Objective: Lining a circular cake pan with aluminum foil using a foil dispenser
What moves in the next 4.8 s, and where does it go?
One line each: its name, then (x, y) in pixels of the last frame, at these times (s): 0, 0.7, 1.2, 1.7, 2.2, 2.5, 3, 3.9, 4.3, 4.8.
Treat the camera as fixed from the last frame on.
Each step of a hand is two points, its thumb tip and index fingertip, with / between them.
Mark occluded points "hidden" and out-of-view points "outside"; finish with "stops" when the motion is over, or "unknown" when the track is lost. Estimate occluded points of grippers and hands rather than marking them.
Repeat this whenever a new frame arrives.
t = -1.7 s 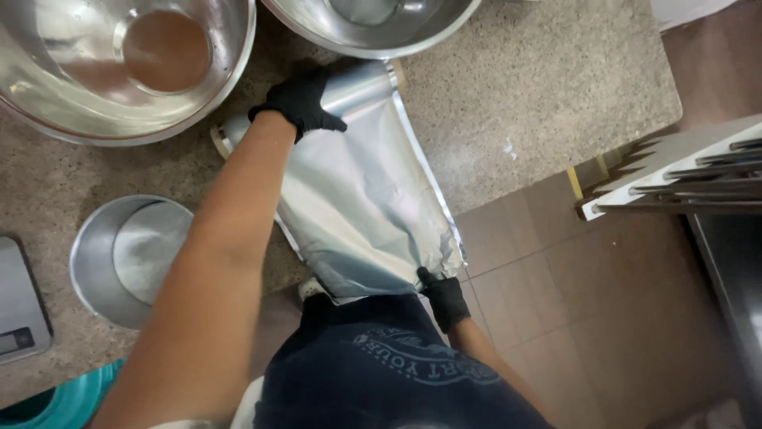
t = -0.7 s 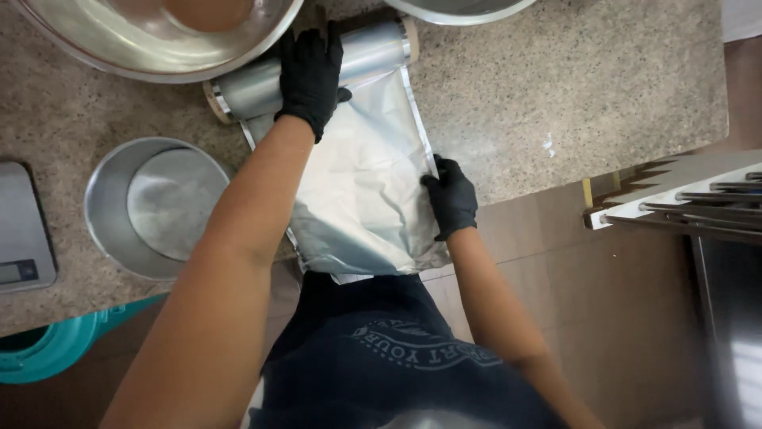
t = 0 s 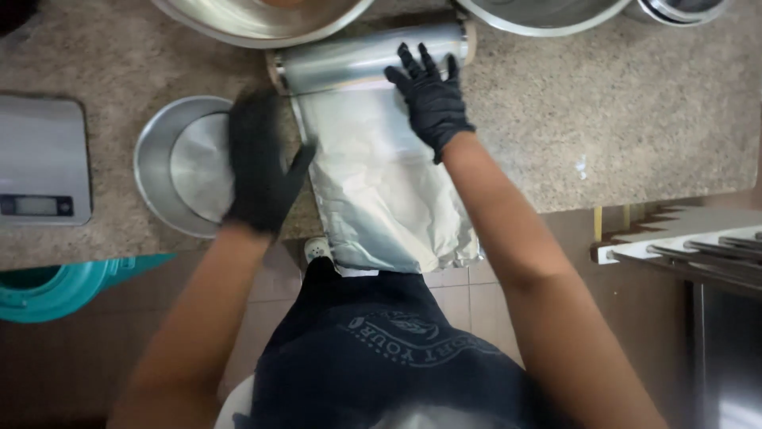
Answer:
round metal cake pan: (205, 167) (345, 167) (389, 154) (383, 155) (388, 139) (386, 124) (389, 133) (391, 143) (402, 148) (399, 152)
large steel mixing bowl with brown residue: (264, 10) (264, 10) (264, 10) (264, 10) (264, 10) (264, 10) (264, 10) (264, 10) outside outside
left hand: (317, 150)/(272, 102) (361, 253)/(365, 240) (388, 228)/(397, 206) (349, 270)/(348, 260) (376, 258)/(365, 256) (362, 266)/(354, 253) (369, 271)/(371, 259) (326, 116)/(309, 103) (277, 6)/(304, 34) (212, 25)/(218, 39)
right hand: (405, 96)/(386, 76) (396, 70)/(396, 50) (425, 75)/(395, 71) (422, 78)/(400, 49) (414, 96)/(419, 65) (414, 78)/(424, 72) (429, 82)/(444, 76) (442, 122)/(451, 114) (451, 125)/(460, 115) (448, 124)/(459, 111)

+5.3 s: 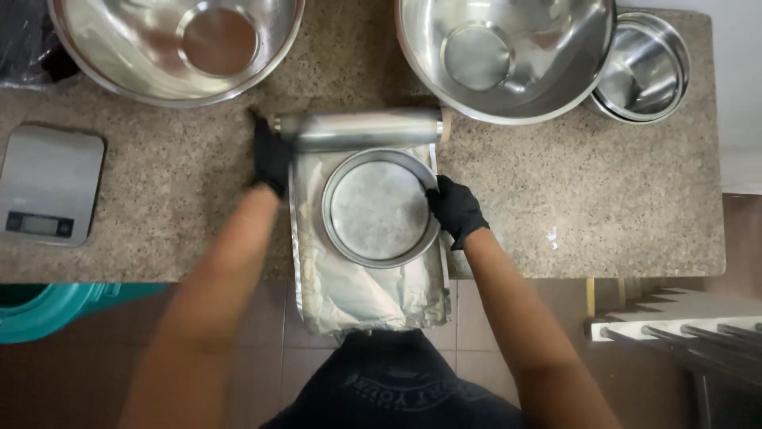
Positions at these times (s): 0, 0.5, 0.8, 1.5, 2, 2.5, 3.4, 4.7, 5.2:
round metal cake pan: (381, 209) (420, 195) (468, 195) (512, 180) (512, 180) (512, 180) (512, 180) (365, 193) (365, 185)
left hand: (295, 127)/(269, 108) (349, 135)/(344, 92) (349, 133)/(343, 90) (350, 153)/(344, 92) (363, 140)/(345, 94) (405, 105)/(392, 70) (371, 135)/(352, 71) (364, 117)/(351, 83) (316, 132)/(283, 104)
right hand: (425, 189)/(437, 178) (461, 196)/(467, 194) (509, 199)/(517, 199) (542, 254)/(532, 258) (426, 304)/(433, 310) (427, 303)/(429, 306) (494, 284)/(513, 261) (404, 260)/(402, 233) (429, 328)/(420, 327)

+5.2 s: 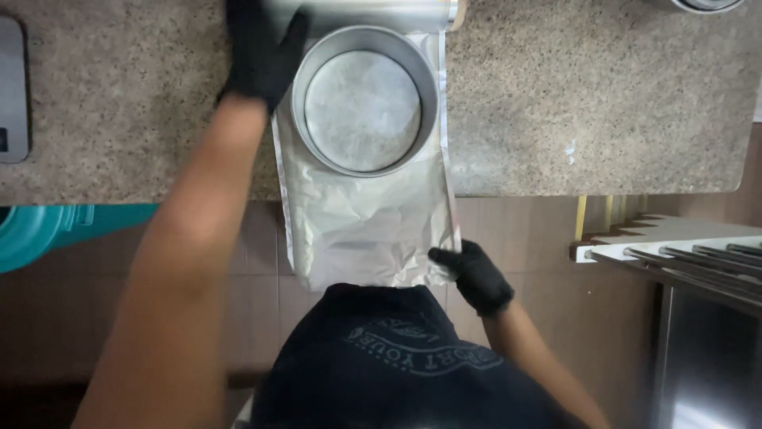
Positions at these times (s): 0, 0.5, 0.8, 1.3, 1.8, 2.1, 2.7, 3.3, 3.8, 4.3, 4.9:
left hand: (305, 22)/outside (305, 219)/(297, 193) (277, 141)/(294, 158) (273, 160)/(282, 157) (272, 166)/(264, 150) (376, 182)/(328, 105) (401, 170)/(388, 153) (381, 164)/(377, 153) (369, 182)/(361, 161) (371, 171)/(363, 153) (349, 171)/(345, 120)
right hand: (438, 255)/(428, 254) (459, 160)/(452, 156) (492, 122)/(442, 129) (438, 122)/(439, 108) (444, 95)/(441, 101) (445, 116)/(435, 114) (398, 141)/(412, 136) (386, 167)/(380, 125) (380, 158)/(376, 120) (369, 164)/(364, 131) (370, 166)/(367, 140)

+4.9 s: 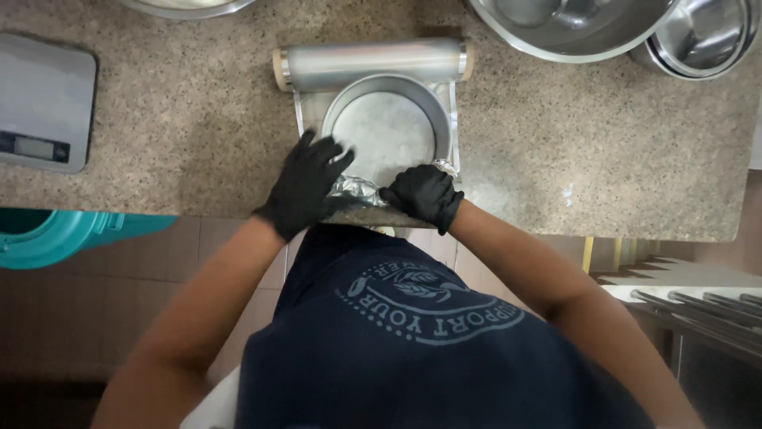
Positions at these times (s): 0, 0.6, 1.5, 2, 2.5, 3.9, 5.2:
left hand: (360, 197)/(360, 152) (354, 173)/(348, 171) (388, 192)/(367, 187) (385, 194)/(372, 186) (425, 198)/(399, 195) (422, 198)/(409, 189) (395, 191)/(393, 192)
right hand: (379, 193)/(378, 170) (380, 196)/(377, 175) (375, 195)/(382, 181) (397, 173)/(415, 171) (398, 168)/(392, 155) (408, 176)/(405, 164) (387, 205)/(382, 181)

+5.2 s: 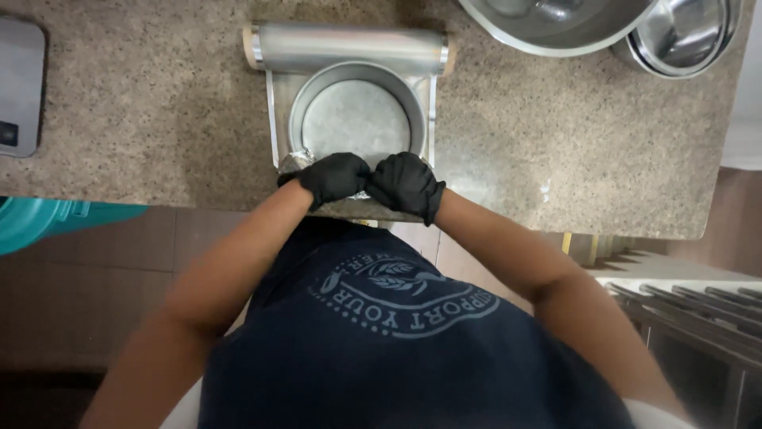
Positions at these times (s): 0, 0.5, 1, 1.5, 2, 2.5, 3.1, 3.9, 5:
roll of aluminum foil: (349, 46) (349, 46) (349, 46) (349, 46) (349, 46) (349, 46) (349, 46) (358, 70) (388, 148)
round metal cake pan: (356, 125) (363, 124) (363, 126) (360, 126) (360, 127) (354, 122) (348, 126) (308, 134) (288, 126)
left hand: (372, 184)/(370, 185) (360, 200)/(358, 184) (337, 189)/(331, 162) (338, 192)/(336, 170) (350, 164)/(333, 172) (345, 156)/(331, 151) (370, 196)/(357, 185) (282, 169)/(276, 148) (325, 167)/(303, 91)
right hand: (363, 199)/(358, 174) (359, 198)/(354, 168) (357, 200)/(362, 184) (349, 195)/(358, 179) (346, 193)/(352, 175) (335, 199)/(343, 187) (363, 172)/(373, 166) (377, 134)/(400, 73) (373, 185)/(376, 118)

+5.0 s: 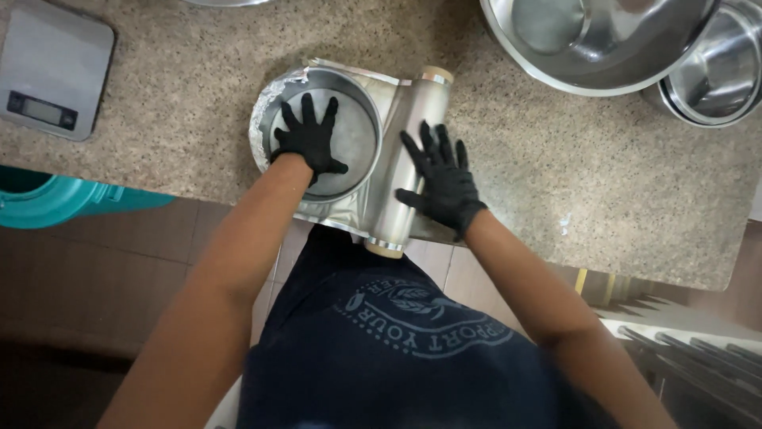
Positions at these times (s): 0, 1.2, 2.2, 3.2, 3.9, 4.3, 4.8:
roll of aluminum foil: (411, 162) (450, 173) (494, 181) (526, 191) (544, 194) (531, 197) (533, 197)
left hand: (347, 176)/(334, 102) (349, 174)/(341, 102) (348, 172)/(342, 98) (349, 170)/(343, 96) (334, 141)/(336, 115) (520, 127)/(540, 105) (517, 113)/(519, 101)
right hand: (393, 196)/(402, 133) (407, 170)/(439, 130) (448, 181)/(521, 139) (504, 184)/(541, 149) (520, 174)/(573, 136) (530, 123)/(529, 103) (520, 111)/(529, 90)

